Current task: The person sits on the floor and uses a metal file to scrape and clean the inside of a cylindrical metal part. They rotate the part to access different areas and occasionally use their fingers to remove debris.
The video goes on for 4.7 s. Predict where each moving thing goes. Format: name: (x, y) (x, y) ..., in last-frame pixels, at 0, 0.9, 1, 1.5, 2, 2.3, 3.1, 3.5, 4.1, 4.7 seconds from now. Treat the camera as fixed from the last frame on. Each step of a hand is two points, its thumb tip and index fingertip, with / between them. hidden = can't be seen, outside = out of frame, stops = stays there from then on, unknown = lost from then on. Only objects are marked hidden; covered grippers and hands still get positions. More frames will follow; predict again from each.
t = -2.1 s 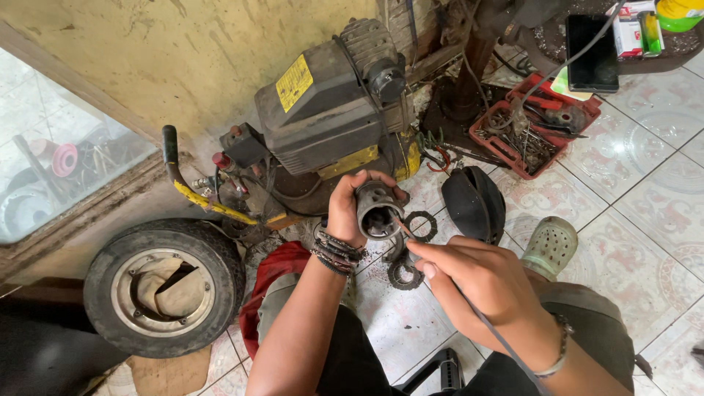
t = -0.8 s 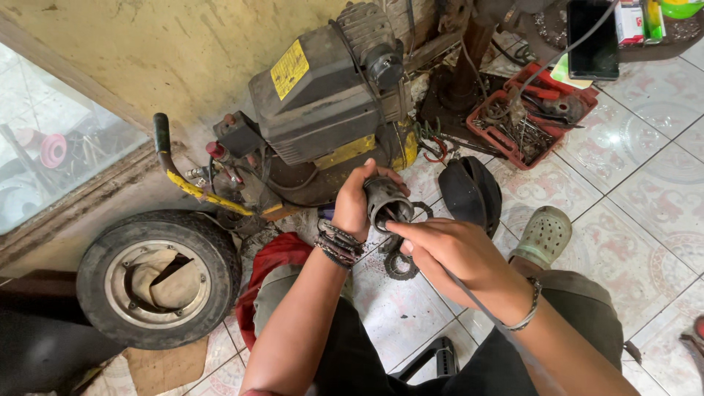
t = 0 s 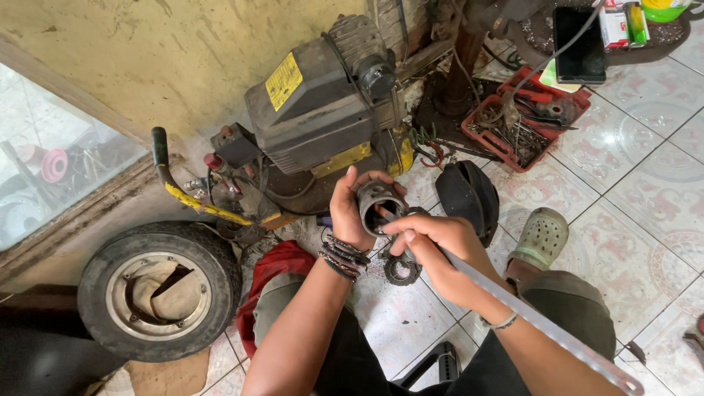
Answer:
long hacksaw blade with orange ends: (507, 298) (502, 302) (498, 298) (512, 283) (518, 272) (516, 263) (524, 262) (509, 262) (522, 255) (516, 284)
right hand: (412, 234)/(385, 236) (415, 232)/(392, 235) (414, 235)/(389, 238) (422, 227)/(400, 235) (426, 218)/(403, 224) (422, 218)/(400, 225) (424, 216)/(404, 225) (420, 219)/(401, 228) (429, 219)/(410, 230) (430, 226)/(411, 234)

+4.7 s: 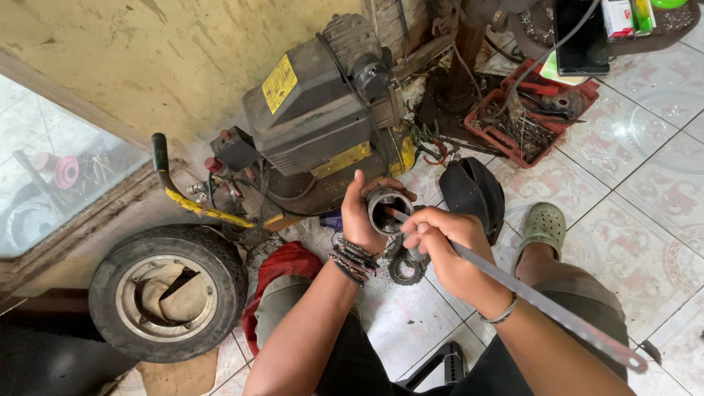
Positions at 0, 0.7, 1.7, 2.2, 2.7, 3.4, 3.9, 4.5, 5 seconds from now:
grey metal piston: (389, 210) (389, 203) (385, 209) (381, 209) (387, 210) (383, 209) (378, 206) (374, 206) (384, 207)
long hacksaw blade with orange ends: (514, 286) (488, 327) (493, 313) (510, 304) (493, 313) (496, 302) (495, 305) (503, 299) (505, 310)
left hand: (358, 172)/(399, 185) (358, 170)/(393, 181) (358, 171)/(391, 181) (351, 175)/(388, 179) (358, 176)/(389, 181) (353, 177)/(383, 180) (345, 174)/(380, 177) (333, 172)/(377, 175) (344, 171)/(388, 176)
right hand: (425, 227)/(406, 236) (436, 236)/(409, 225) (424, 238)/(405, 231) (426, 239)/(405, 239) (425, 238)/(412, 242) (422, 234)/(406, 239) (413, 240)/(398, 247) (427, 237)/(407, 244) (431, 241)/(421, 260)

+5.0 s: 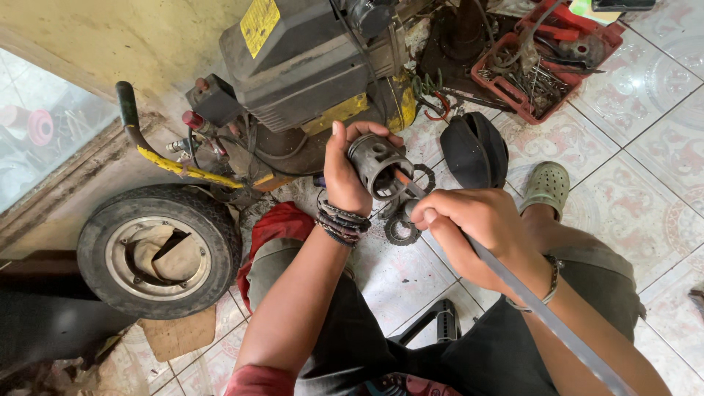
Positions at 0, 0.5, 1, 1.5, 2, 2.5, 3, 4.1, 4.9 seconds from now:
grey metal piston: (380, 166) (378, 165) (374, 164) (372, 165) (378, 163) (383, 164) (385, 170) (362, 154) (372, 164)
long hacksaw blade with orange ends: (513, 283) (512, 281) (487, 283) (528, 273) (488, 277) (508, 268) (498, 289) (456, 296) (478, 281)
left hand: (335, 125)/(385, 130) (333, 124)/(381, 129) (334, 123)/(376, 131) (331, 125)/(374, 129) (338, 122)/(384, 131) (361, 127)/(389, 137) (374, 129)/(394, 141) (336, 128)/(362, 116) (347, 136)/(384, 127)
right hand: (433, 205)/(421, 226) (438, 207)/(431, 235) (429, 206)/(407, 195) (445, 203)/(408, 196) (425, 200)/(399, 200) (439, 191)/(414, 198) (425, 217)/(402, 220) (407, 233)/(382, 228) (417, 202)/(389, 203)

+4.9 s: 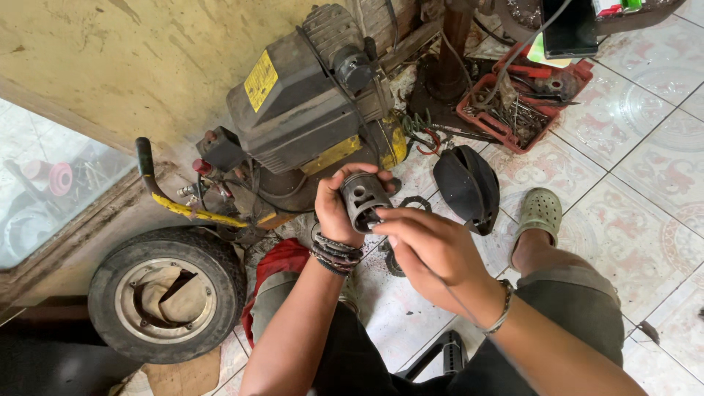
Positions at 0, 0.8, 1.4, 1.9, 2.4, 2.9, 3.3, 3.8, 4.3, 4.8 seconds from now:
grey metal piston: (365, 200) (365, 199) (377, 202) (373, 211) (359, 216) (369, 212) stops
long hacksaw blade with orange ends: (460, 304) (458, 297) (481, 305) (490, 187) (467, 202) stops
left hand: (341, 176)/(374, 167) (340, 170)/(376, 169) (367, 173)/(393, 169) (369, 193)/(367, 187) (373, 219)/(357, 203) (382, 219)/(369, 200) stops
right hand: (401, 233)/(376, 235) (390, 229)/(375, 237) (409, 228)/(392, 235) (416, 200)/(404, 196) (410, 193)/(399, 190) (409, 186)/(399, 188) (411, 184)/(398, 189) (416, 182)/(402, 186) (411, 184)/(398, 189) (409, 186)/(396, 187)

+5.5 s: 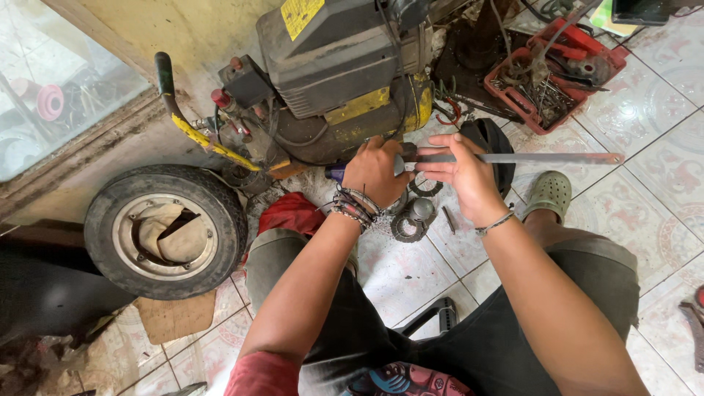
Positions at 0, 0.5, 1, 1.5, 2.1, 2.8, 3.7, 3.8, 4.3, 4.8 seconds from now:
grey metal piston: (396, 165) (396, 165) (397, 164) (397, 165) (397, 167) (397, 168) (371, 141) (374, 142) (395, 145) (394, 143)
long hacksaw blade with orange ends: (512, 158) (515, 157) (508, 163) (514, 161) (520, 154) (519, 151) (570, 200) (565, 205) (551, 223) (514, 264)
left hand: (407, 175)/(398, 154) (407, 176)/(398, 154) (407, 174)/(398, 154) (408, 177)/(397, 156) (407, 179)/(397, 157) (409, 181)/(398, 158) (350, 119)/(381, 113) (354, 122)/(386, 113) (368, 118)/(403, 114) (362, 110)/(399, 111)
right hand: (456, 135)/(431, 140) (459, 134)/(435, 138) (468, 131)/(442, 133) (474, 127)/(441, 136) (477, 125)/(435, 140) (482, 126)/(434, 141) (574, 143)/(518, 118) (557, 147)/(524, 123) (529, 178)/(526, 154) (468, 212)/(445, 201)

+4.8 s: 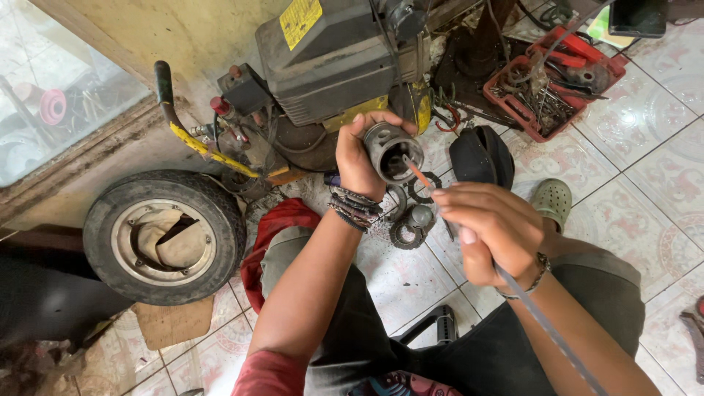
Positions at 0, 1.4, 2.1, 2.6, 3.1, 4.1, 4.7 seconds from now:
grey metal piston: (392, 153) (411, 167) (409, 167) (409, 170) (413, 172) (405, 164) (418, 172)
long hacksaw blade with orange ends: (508, 279) (531, 262) (498, 276) (506, 272) (520, 267) (509, 270) (514, 267)
left hand: (359, 120)/(397, 121) (377, 118)/(417, 140) (373, 116)/(417, 141) (375, 119)/(421, 145) (379, 117)/(424, 145) (365, 113)/(414, 133) (384, 121)/(424, 146)
right hand: (463, 227)/(440, 214) (468, 183)/(435, 188) (448, 191)/(419, 198) (453, 196)/(421, 205) (458, 191)/(425, 198) (450, 196)/(425, 187) (460, 187)/(433, 178)

